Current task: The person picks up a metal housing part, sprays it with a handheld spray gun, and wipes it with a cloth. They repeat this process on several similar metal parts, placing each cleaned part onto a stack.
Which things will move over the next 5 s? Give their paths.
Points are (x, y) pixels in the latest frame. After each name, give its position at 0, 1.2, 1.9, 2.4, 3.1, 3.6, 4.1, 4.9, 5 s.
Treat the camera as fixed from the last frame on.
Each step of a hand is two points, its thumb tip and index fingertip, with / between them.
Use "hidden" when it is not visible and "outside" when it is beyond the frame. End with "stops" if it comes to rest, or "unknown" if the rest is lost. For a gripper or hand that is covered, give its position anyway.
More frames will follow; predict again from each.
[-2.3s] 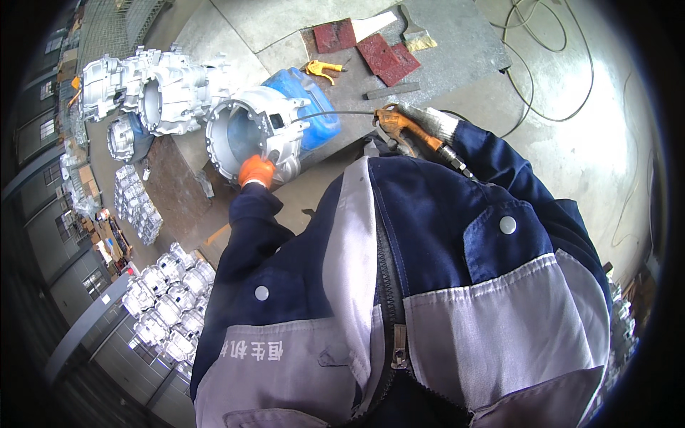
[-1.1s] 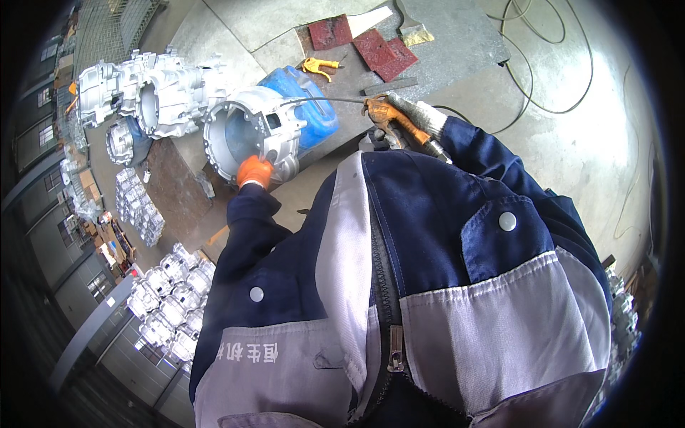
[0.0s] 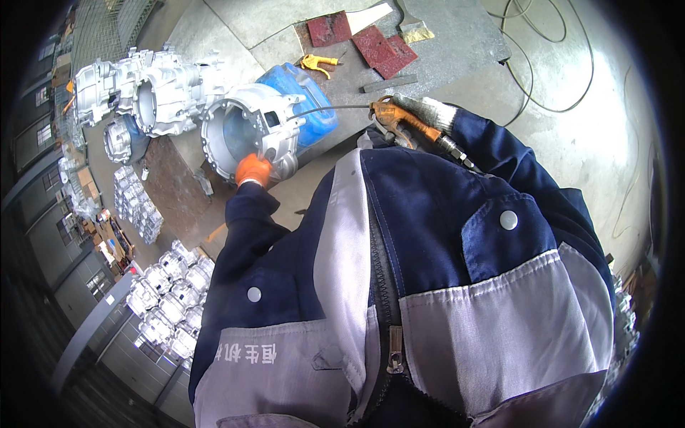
silver metal housing: (250, 134) (251, 134) (252, 134) (250, 131) (253, 132) (250, 140) (254, 133) (226, 152) (224, 151)
orange air gun with long nozzle: (396, 119) (401, 117) (396, 126) (404, 107) (399, 114) (393, 122) (396, 79) (325, 82) (310, 91)
left hand: (266, 160)/(258, 162) (264, 145)/(257, 147) (262, 156)/(260, 162) (260, 126)/(250, 127) (247, 158)/(241, 152) (243, 209)/(240, 205) (285, 136)/(276, 137) (188, 182)/(201, 168) (188, 179)/(201, 167)
right hand: (393, 96)/(379, 110) (400, 95)/(391, 114) (390, 101)/(379, 119) (406, 85)/(390, 101) (393, 107)/(390, 110) (383, 101)/(371, 113) (405, 63)/(395, 65) (326, 69)/(312, 71) (315, 88)/(302, 93)

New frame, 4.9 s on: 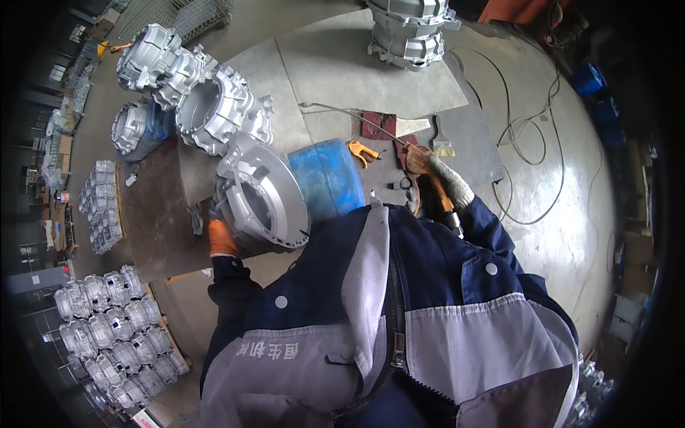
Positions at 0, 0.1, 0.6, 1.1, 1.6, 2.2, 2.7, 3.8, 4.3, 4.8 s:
orange air gun with long nozzle: (421, 166) (415, 168) (412, 170) (383, 141) (386, 196) (402, 219) (393, 222) (393, 225) (378, 223) (368, 203)
left hand: (209, 206)/(225, 200) (210, 204)/(226, 199) (207, 185)/(193, 170) (233, 174)/(212, 158) (204, 164)/(201, 164) (217, 164)/(207, 159) (215, 164)/(205, 162) (221, 163)/(209, 156) (225, 175)/(206, 155) (227, 178)/(210, 155)
right hand: (430, 157)/(410, 154) (425, 167)/(402, 168) (425, 163)/(406, 162) (388, 129)/(365, 141) (397, 189)/(378, 199) (408, 204)/(400, 227) (398, 209)/(393, 228) (388, 222)/(395, 239) (374, 219)/(383, 238) (361, 192)/(367, 217)

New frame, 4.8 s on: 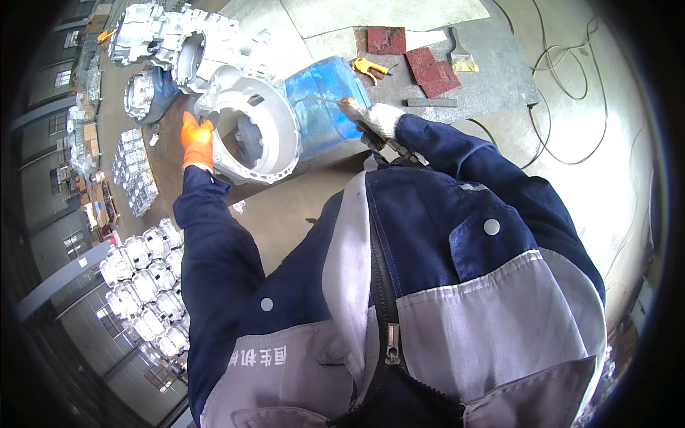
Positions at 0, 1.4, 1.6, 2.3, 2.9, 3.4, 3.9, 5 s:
silver metal housing: (249, 125) (249, 127) (250, 127) (240, 129) (234, 124) (240, 126) stops
orange air gun with long nozzle: (361, 119) (366, 106) (365, 115) (347, 74) (358, 81) (362, 82) stops
right hand: (348, 106)/(362, 134) (354, 93)/(352, 104) (364, 101)/(356, 122) (356, 59)/(343, 83) (349, 61)/(339, 72) (351, 61)/(340, 74) (361, 66)/(349, 81) (360, 65)/(348, 78)

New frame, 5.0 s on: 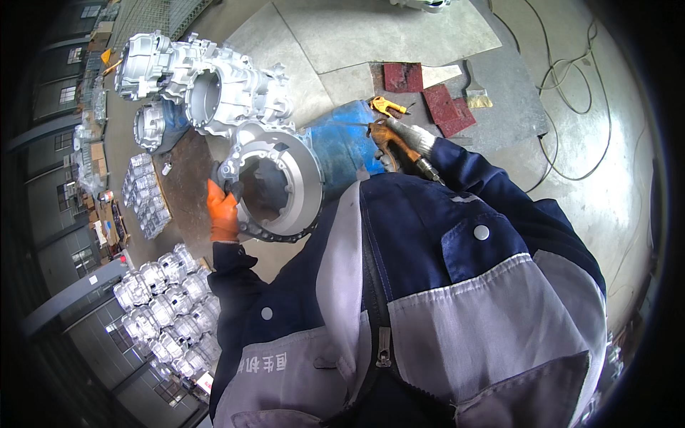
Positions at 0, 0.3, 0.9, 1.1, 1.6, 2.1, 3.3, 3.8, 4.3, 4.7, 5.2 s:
orange air gun with long nozzle: (390, 140) (395, 142) (391, 143) (391, 143) (393, 142) (388, 144) (386, 142) (386, 140) (405, 149) (399, 158) (395, 159)
right hand: (387, 119)/(375, 131) (391, 122)/(379, 136) (389, 121)/(375, 136) (389, 120)/(374, 135) (392, 120)/(378, 134) (388, 121)/(374, 137) (388, 120)/(377, 134) (385, 119)/(373, 132) (402, 135)/(392, 149) (395, 139)/(385, 152) (388, 141)/(382, 157)

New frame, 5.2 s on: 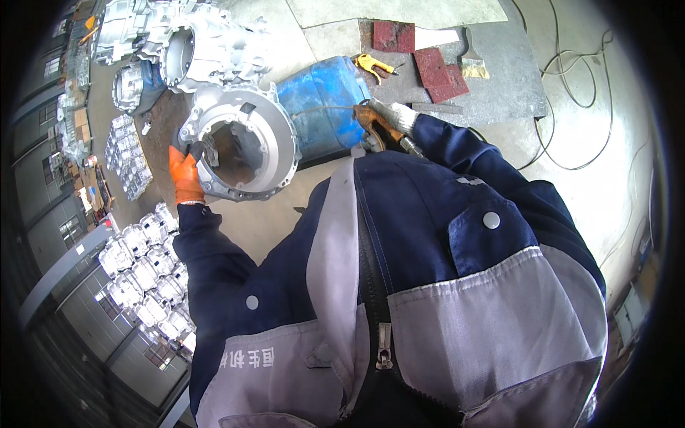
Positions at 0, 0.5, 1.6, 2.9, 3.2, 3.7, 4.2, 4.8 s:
orange air gun with long nozzle: (375, 121) (377, 121) (335, 102) (409, 152) (404, 159) stops
left hand: (197, 145)/(185, 130) (198, 145)/(184, 129) (207, 146)/(188, 128) (204, 134)/(183, 124) stops
right hand: (368, 101)/(361, 117) (370, 102)/(363, 117) (331, 78)/(320, 98) (406, 153)/(391, 142) (405, 156)/(390, 149) (406, 138)/(395, 152) stops

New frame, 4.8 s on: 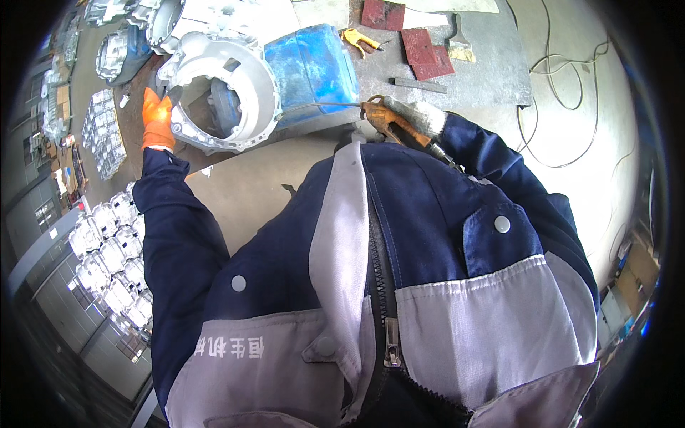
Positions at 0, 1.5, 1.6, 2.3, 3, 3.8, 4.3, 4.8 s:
orange air gun with long nozzle: (387, 120) (388, 121) (386, 122) (379, 123) (380, 124) (377, 102) stops
left hand: (178, 87)/(159, 79) (175, 88)/(162, 74) (175, 88)/(162, 74) (173, 89)/(161, 77) (174, 89)/(159, 75) (180, 93)/(163, 69) stops
right hand: (389, 98)/(374, 113) (386, 111)/(372, 116) (387, 113)/(374, 117) (378, 104)/(371, 121) (378, 107)/(372, 122) (373, 83)/(366, 100) (367, 83)/(360, 97) (375, 80)/(364, 97)

